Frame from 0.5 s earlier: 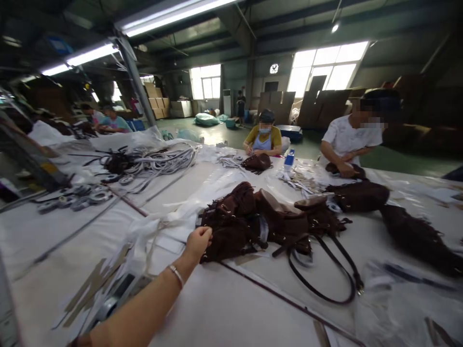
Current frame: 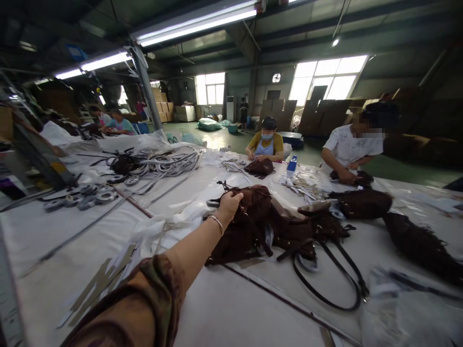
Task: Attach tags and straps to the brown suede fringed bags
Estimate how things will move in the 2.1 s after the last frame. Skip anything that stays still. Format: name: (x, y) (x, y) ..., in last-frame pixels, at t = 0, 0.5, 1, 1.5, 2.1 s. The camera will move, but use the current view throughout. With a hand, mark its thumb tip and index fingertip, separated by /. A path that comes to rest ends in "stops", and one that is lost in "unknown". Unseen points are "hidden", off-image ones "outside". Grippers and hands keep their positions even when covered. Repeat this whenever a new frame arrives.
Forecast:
brown suede fringed bag with clasp strap: (250, 203) (272, 296) (267, 331) outside outside
left hand: (243, 192)/(243, 195) (277, 330)/(273, 338) outside unknown

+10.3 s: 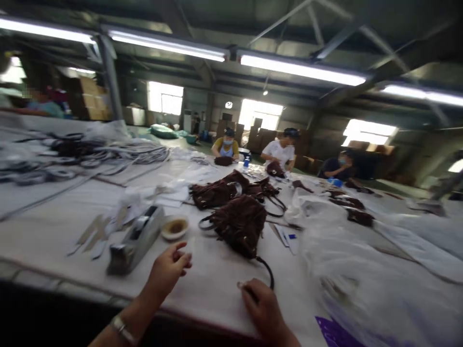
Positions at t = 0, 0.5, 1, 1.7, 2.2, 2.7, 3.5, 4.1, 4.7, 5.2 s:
brown suede fringed bag with clasp strap: (239, 225) (228, 223) (232, 225) (237, 225) stops
small clear plastic sleeve: (199, 265) (206, 282) (215, 286) (220, 277) (222, 279) (225, 285) (226, 291) (229, 303) (228, 298) (227, 302)
left hand: (196, 254)/(189, 246) (205, 273)/(206, 253) (216, 287)/(225, 308) (229, 286)/(224, 297) (223, 273)/(220, 284) (224, 276)/(224, 289) (228, 283)/(225, 289) (230, 284)/(226, 293) (229, 282)/(227, 292) (227, 279)/(224, 289)
right hand: (242, 293)/(239, 295) (213, 284)/(214, 287) (224, 280)/(224, 287) (234, 290)/(233, 294) (235, 283)/(235, 299) (235, 284)/(238, 305) (236, 285)/(239, 305) (237, 283)/(239, 302) (235, 287)/(238, 308) (235, 285)/(238, 305)

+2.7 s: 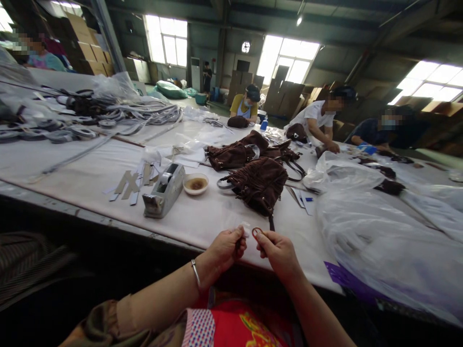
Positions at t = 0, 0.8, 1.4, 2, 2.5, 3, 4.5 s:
small clear plastic sleeve: (245, 232) (246, 237) (250, 246) (248, 243) (247, 245) (248, 245) (235, 223)
left hand: (244, 225)/(244, 236) (250, 231)/(245, 236) stops
right hand: (256, 233)/(258, 248) (257, 233)/(258, 248) (258, 232)/(258, 246) (256, 235)/(257, 250) (256, 234)/(257, 248) (256, 235)/(256, 249) (259, 232)/(257, 237)

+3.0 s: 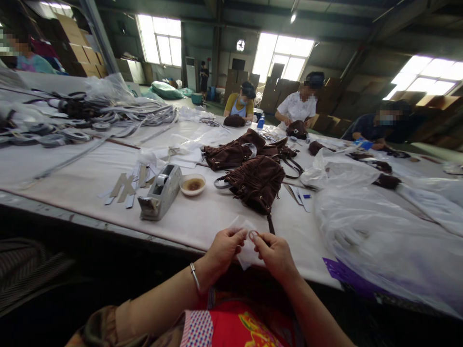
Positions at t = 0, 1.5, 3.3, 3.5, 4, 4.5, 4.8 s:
small clear plastic sleeve: (246, 245) (232, 223) (219, 227) (216, 226) (229, 221) (235, 225) (235, 231)
left hand: (249, 232)/(248, 236) (247, 230)/(241, 235) (245, 232)/(237, 237) (251, 232)/(243, 238) (255, 229)/(248, 233) (266, 237)/(260, 240) (263, 256)/(263, 256)
right hand: (253, 234)/(254, 248) (257, 231)/(255, 236) unknown

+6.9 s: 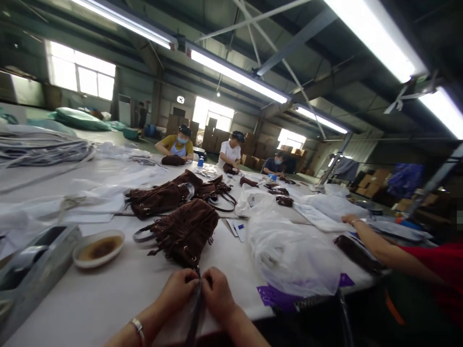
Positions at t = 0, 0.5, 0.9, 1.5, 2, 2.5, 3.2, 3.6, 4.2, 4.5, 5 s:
small clear plastic sleeve: (195, 313) (196, 323) (191, 328) (192, 330) (193, 325) (191, 320) (196, 287) (196, 285) (190, 299) (172, 315) (165, 324)
left hand: (197, 282)/(201, 284) (196, 283)/(197, 287) (190, 286)/(192, 285) (195, 289)/(199, 285) (192, 282)/(196, 281) (191, 269)/(190, 272) (188, 312)/(192, 301) (183, 319)/(194, 302) (185, 314)/(188, 313) (158, 330)/(162, 316) (149, 330)/(148, 330)
right hand: (207, 281)/(204, 284) (205, 288)/(200, 285) (202, 286)/(199, 285) (203, 282)/(199, 284) (203, 275)/(198, 279) (199, 264)/(198, 269) (201, 263)/(203, 269) (200, 264)/(198, 260) (203, 279)/(200, 263) (195, 304)/(185, 308) (179, 319)/(173, 306)

